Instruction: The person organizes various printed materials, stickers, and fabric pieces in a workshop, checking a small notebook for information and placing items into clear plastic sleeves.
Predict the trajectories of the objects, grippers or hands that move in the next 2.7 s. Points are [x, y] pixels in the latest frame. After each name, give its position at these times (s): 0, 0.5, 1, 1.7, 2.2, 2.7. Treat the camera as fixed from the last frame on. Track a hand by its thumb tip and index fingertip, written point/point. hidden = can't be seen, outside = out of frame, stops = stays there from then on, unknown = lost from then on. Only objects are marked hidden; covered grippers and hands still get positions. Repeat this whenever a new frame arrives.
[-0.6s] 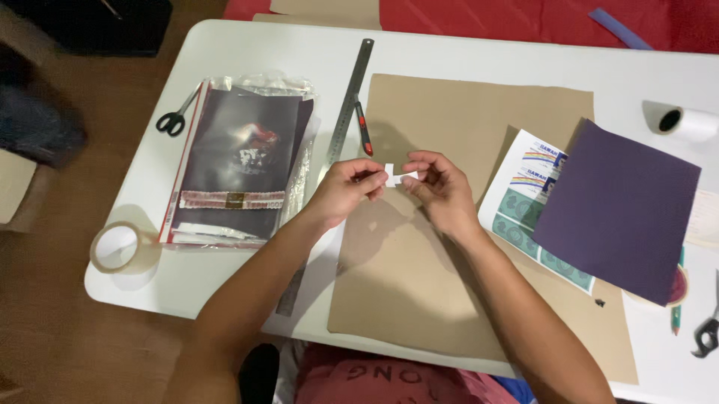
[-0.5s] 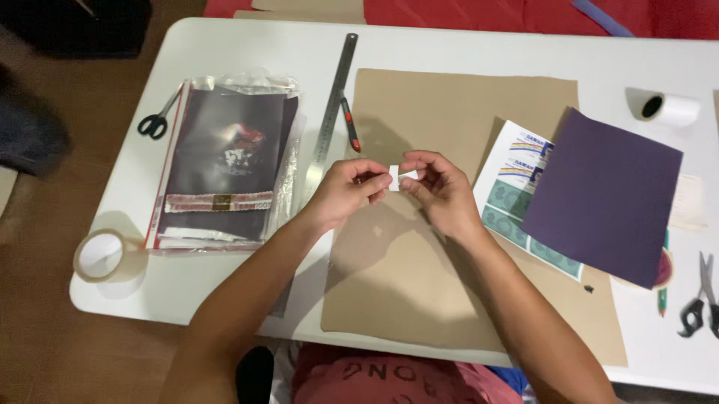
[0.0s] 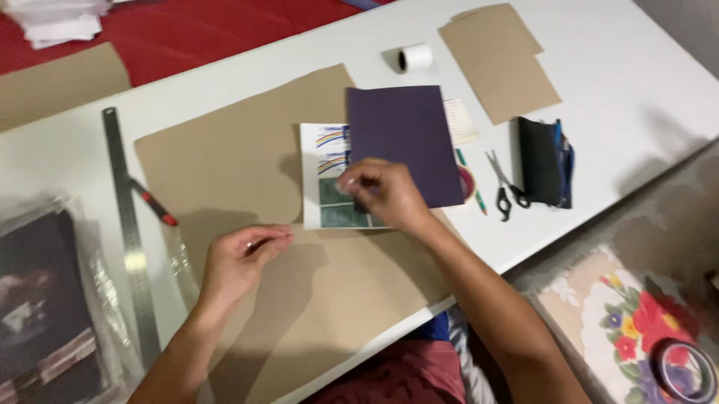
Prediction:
purple sheet: [404, 140] [404, 140] [404, 140] [404, 140] [405, 148] [191, 201]
small white paper scrap: [385, 162] [498, 114] [503, 111] stops
small white paper scrap: hidden hidden hidden [414, 139] [460, 117] [501, 97]
left hand: [285, 240]/[284, 233] [300, 241]/[313, 240] [412, 194]/[417, 191] [414, 177]/[401, 148] [374, 163]/[338, 150] [123, 217]/[97, 202]
right hand: [344, 189]/[342, 185] [505, 112]/[502, 107] [416, 195]/[406, 172] [427, 137]/[415, 140] [455, 108]/[464, 108] [424, 194]/[424, 157]

